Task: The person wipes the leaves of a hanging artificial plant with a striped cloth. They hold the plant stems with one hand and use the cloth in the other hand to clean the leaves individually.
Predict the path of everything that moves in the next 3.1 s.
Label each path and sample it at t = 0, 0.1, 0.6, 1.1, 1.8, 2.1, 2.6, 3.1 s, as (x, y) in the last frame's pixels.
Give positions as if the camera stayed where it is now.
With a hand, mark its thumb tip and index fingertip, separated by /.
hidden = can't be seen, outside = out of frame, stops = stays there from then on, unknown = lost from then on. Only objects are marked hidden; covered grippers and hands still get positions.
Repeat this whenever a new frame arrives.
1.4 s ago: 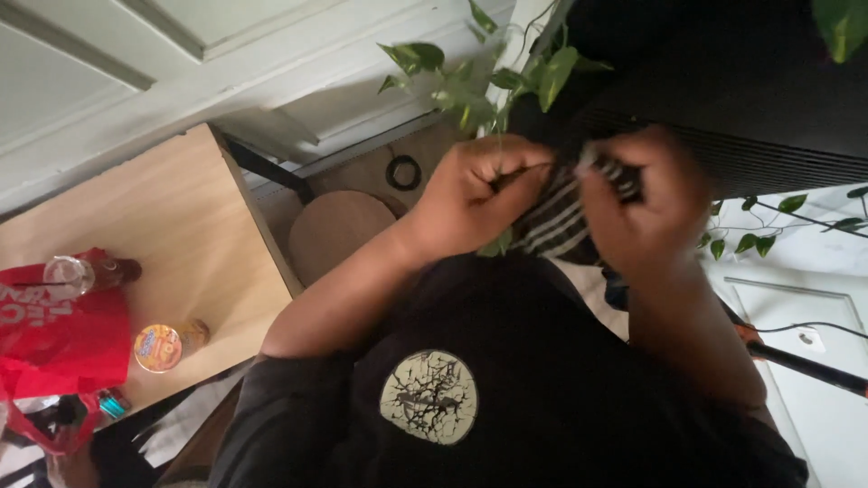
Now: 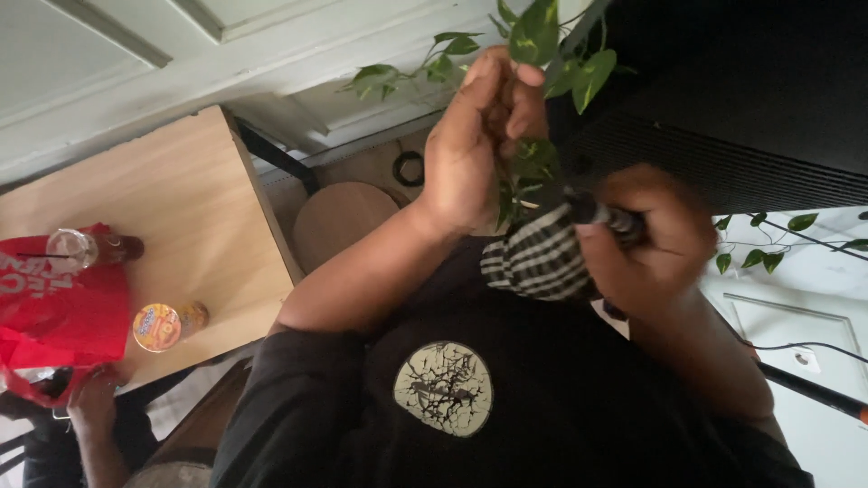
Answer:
black and white striped cloth: (545, 252) (535, 253) (525, 266) (483, 246) (443, 266) (459, 281) (450, 271) (466, 255)
artificial green leafy vine: (522, 95) (527, 99) (504, 102) (416, 148) (344, 213) (351, 219) (361, 189) (378, 170)
left hand: (487, 61)/(536, 83) (498, 66)/(546, 90) (471, 71)/(517, 97) (390, 151)/(421, 165) (328, 211)/(366, 209) (324, 207)/(361, 211) (325, 184)/(369, 185) (343, 162)/(385, 167)
right hand: (585, 213)/(595, 204) (560, 217)/(569, 202) (563, 240)/(575, 224) (491, 197)/(497, 185) (431, 204)/(438, 194) (452, 235)/(460, 207) (443, 230)/(449, 204) (457, 212)/(464, 194)

